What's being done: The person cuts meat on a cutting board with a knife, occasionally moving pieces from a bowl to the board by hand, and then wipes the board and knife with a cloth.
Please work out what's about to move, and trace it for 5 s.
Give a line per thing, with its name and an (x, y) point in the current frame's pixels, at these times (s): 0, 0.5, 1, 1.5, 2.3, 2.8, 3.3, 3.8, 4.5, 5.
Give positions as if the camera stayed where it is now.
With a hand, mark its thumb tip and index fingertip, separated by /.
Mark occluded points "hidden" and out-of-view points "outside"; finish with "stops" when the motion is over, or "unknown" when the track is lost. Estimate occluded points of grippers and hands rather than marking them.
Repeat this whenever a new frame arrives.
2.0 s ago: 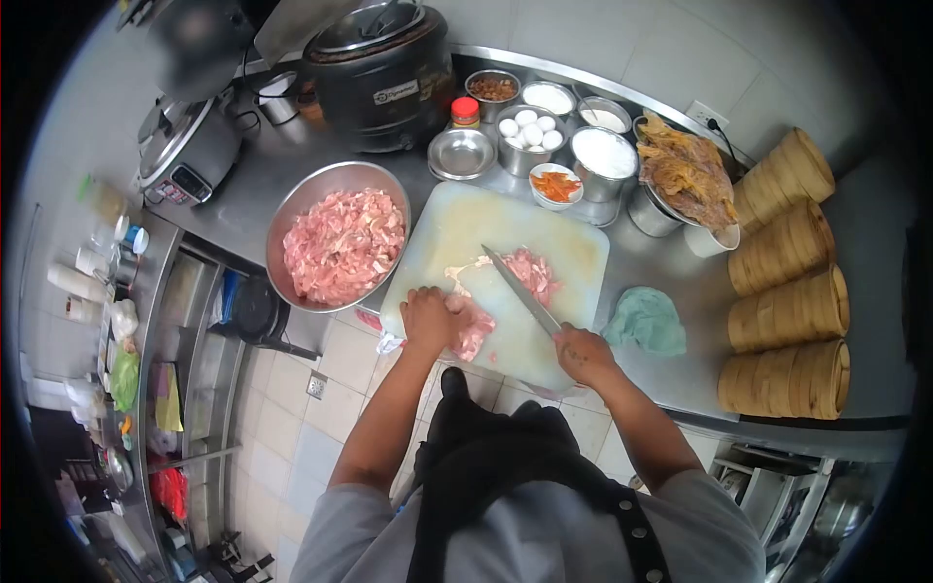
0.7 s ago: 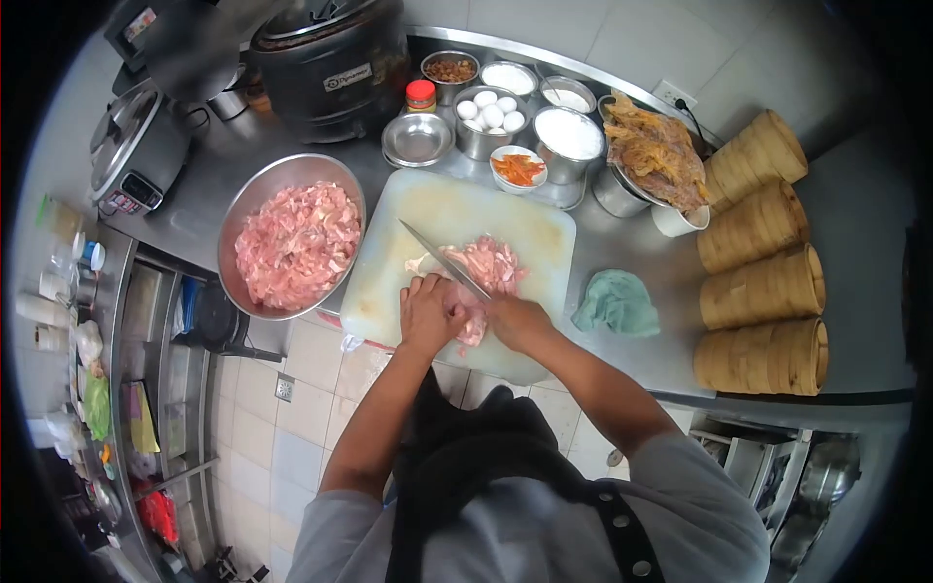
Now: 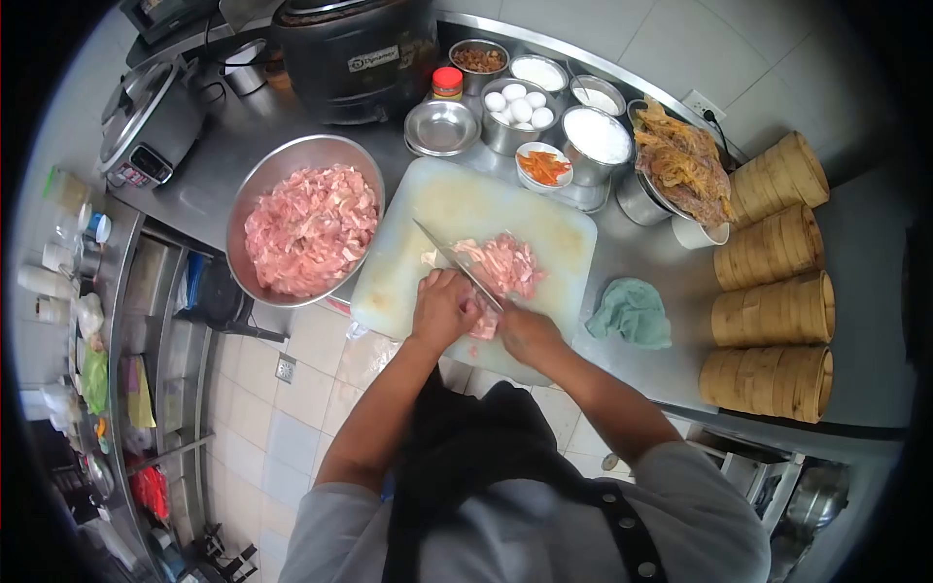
kitchen knife with orange handle: (472, 278) (503, 304) (469, 277) (503, 322) (498, 326) (489, 301) (488, 323) (526, 305) (525, 305) (542, 334)
left hand: (469, 302)/(468, 286) (463, 302)/(465, 287) (463, 303)/(465, 292) (462, 306)/(462, 292) (462, 307)/(459, 297) (461, 307)/(458, 298) (460, 305)/(459, 296) (462, 307)/(451, 283) (449, 299)/(441, 292) (489, 312)/(487, 306)
right hand: (506, 323)/(508, 318) (535, 338)/(546, 340) (498, 312)/(503, 308) (537, 361)/(545, 357) (529, 361)/(538, 358) (521, 329)/(525, 325) (518, 364)/(522, 352) (554, 330)/(560, 332) (551, 339)/(557, 340) (583, 378)/(585, 370)

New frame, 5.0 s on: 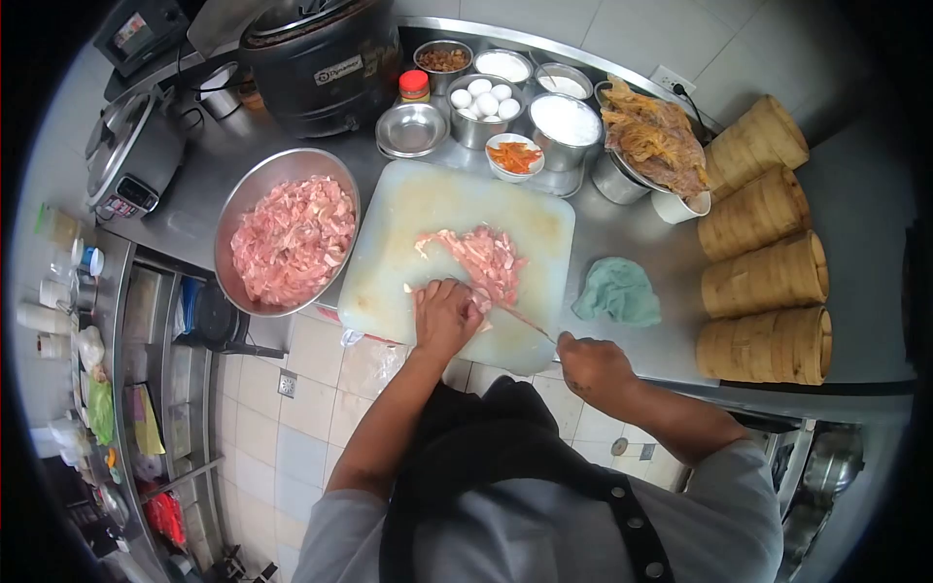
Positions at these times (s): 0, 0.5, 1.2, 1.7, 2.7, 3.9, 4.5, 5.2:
kitchen knife with orange handle: (525, 319) (503, 295) (492, 293) (498, 322) (443, 276) (483, 298) (424, 278) (457, 323)
piece of raw meat: (475, 302) (475, 304) (472, 309) (470, 311) (457, 313) (438, 307) (434, 301) (422, 304)
left hand: (471, 303)/(468, 298) (470, 307)/(466, 299) (466, 309)/(463, 302) (465, 309)/(462, 300) (457, 309)/(452, 303) (431, 307)/(431, 298) (433, 302)/(432, 296) (424, 306)/(422, 301)
right hand: (570, 359)/(572, 351) (535, 325)/(543, 324) (527, 320)/(533, 319) (534, 356)/(537, 349) (470, 313)/(476, 304) (512, 329)/(520, 327) (455, 321)/(457, 308) (487, 353)/(492, 352)

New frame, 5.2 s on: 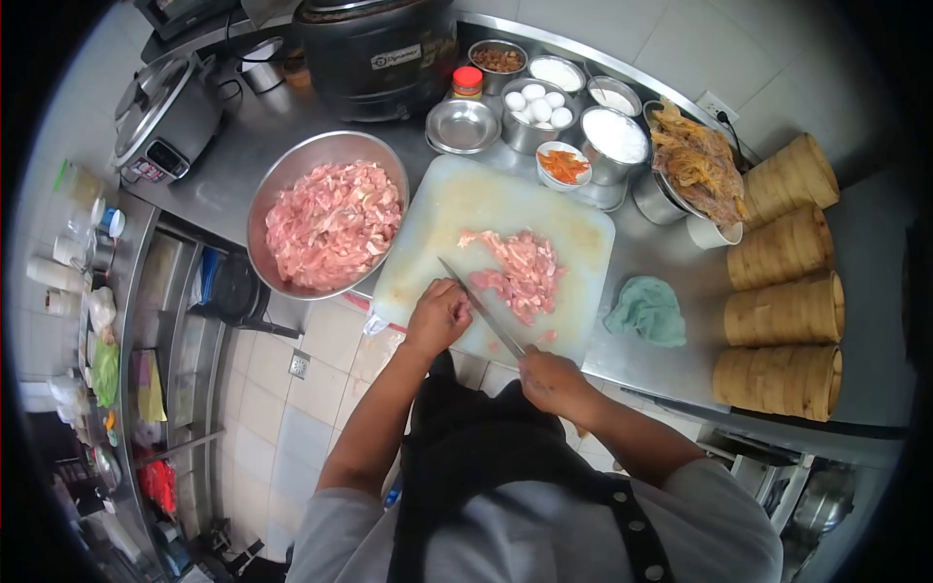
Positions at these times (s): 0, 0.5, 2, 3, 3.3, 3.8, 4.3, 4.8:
kitchen knife with orange handle: (496, 325) (516, 311) (624, 338) (623, 315) (614, 321) (535, 321) (609, 290) (634, 263)
pile of sliced raw meat: (523, 271) (523, 271) (529, 264) (494, 209) (317, 142) hidden hidden hidden
leftover raw meat scraps: hidden hidden hidden (530, 305) (530, 305) (499, 297) (537, 318) (494, 276)
left hand: (463, 305)/(463, 299) (449, 316)/(453, 309) (537, 294)/(528, 254) (506, 219)/(501, 200) (331, 145)/(325, 134) (392, 237)/(391, 212) (558, 334)/(541, 280) (501, 274)/(502, 271)
right hand: (523, 358)/(527, 358) (542, 346)/(548, 347) (648, 368)/(664, 346) (646, 370)/(671, 359) (631, 365)/(653, 353) (561, 368)/(567, 359) (634, 338)/(635, 331) (666, 308)/(663, 298)

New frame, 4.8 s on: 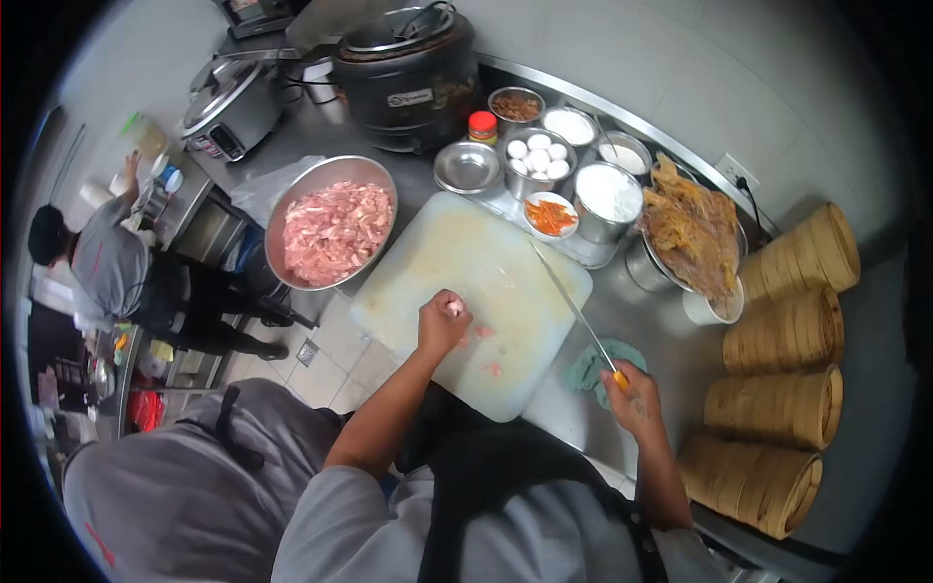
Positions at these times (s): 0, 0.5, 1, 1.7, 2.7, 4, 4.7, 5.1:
kitchen knife with orange handle: (583, 321) (593, 314) (565, 322) (541, 317) (519, 360) (427, 341) (307, 248) (368, 290)
leftover raw meat scraps: (455, 308) (340, 195) hidden hidden hidden hidden hidden hidden
small raw meat bits: (481, 335) (481, 335) (481, 335) (454, 328) (456, 329) (429, 296) hidden hidden
left hand: (461, 307)/(460, 304) (355, 183)/(355, 179) (402, 239)/(400, 224) (422, 316)/(421, 301) (436, 331)/(442, 315) (431, 335)/(426, 265) (307, 230)/(293, 197) (292, 216)/(288, 200)
right hand: (607, 372)/(610, 362) (615, 367)/(618, 359) (589, 349)/(591, 341) (579, 345)/(581, 339) (557, 390)/(562, 382) (421, 368)/(415, 391) (309, 279)/(331, 287) (368, 327)/(387, 339)

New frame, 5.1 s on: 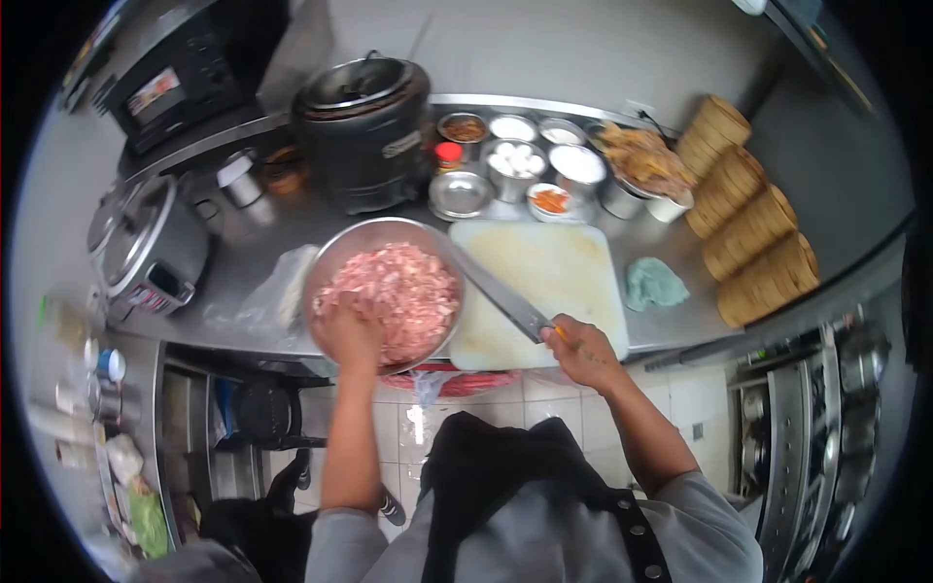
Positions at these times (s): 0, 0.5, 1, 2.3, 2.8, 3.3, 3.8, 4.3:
kitchen knife with orange handle: (515, 308) (581, 333) (555, 313) (537, 300) (559, 258) (572, 260) (580, 297) (572, 315)
left hand: (360, 298)/(342, 284) (356, 295)/(344, 290) (413, 312)/(383, 299) (493, 348)/(452, 341) (503, 345)/(459, 341) unknown
right hand: (548, 330)/(554, 335) (603, 356)/(613, 365) (583, 322)/(593, 324) (568, 299)/(574, 295) (580, 262)/(586, 268) (592, 274)/(599, 282) (607, 296)/(610, 298) (599, 318)/(605, 322)

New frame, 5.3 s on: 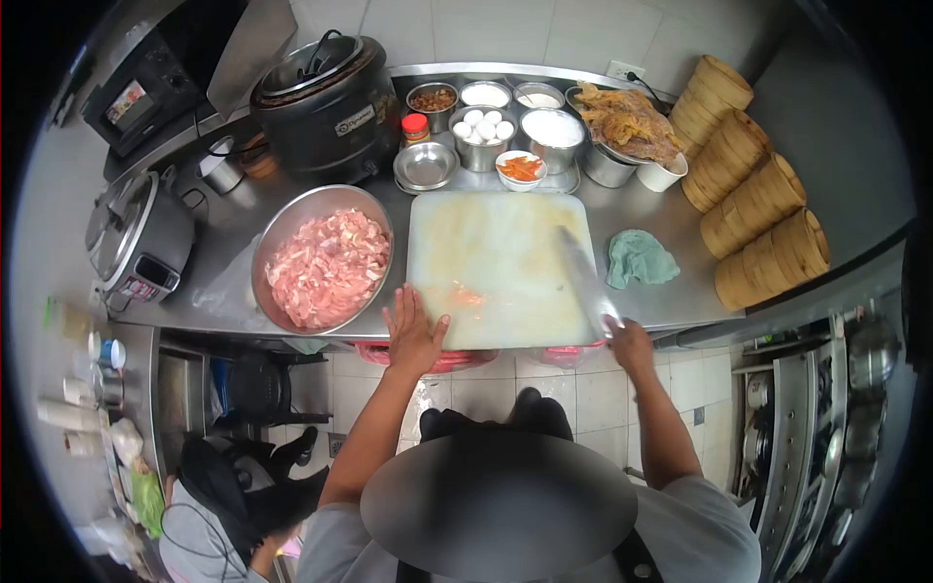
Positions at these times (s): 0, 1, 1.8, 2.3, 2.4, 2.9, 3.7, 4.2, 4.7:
kitchen knife with orange handle: (589, 289) (446, 338) (635, 419) (671, 363) (661, 338) (653, 357) (685, 269) (562, 209) (591, 281)
green cloth: (640, 258) (640, 258) (640, 258) (647, 259) (647, 258) (645, 259) (657, 279) (569, 241) (489, 261)
left hand: (445, 315)/(411, 288) (457, 313)/(426, 275) (585, 267)/(586, 253) (654, 280)/(658, 257) (658, 278)/(658, 255) (660, 271)/(655, 258) (669, 268)/(657, 248) (585, 242)/(569, 227) (498, 241)/(481, 236)
right hand: (607, 314)/(615, 322) (454, 353)/(463, 374) (641, 435)/(627, 459) (676, 367)/(669, 386) (661, 341)/(658, 350) (648, 392)/(655, 372) (675, 321)/(701, 308) (588, 286)/(609, 260) (634, 307)/(631, 280)

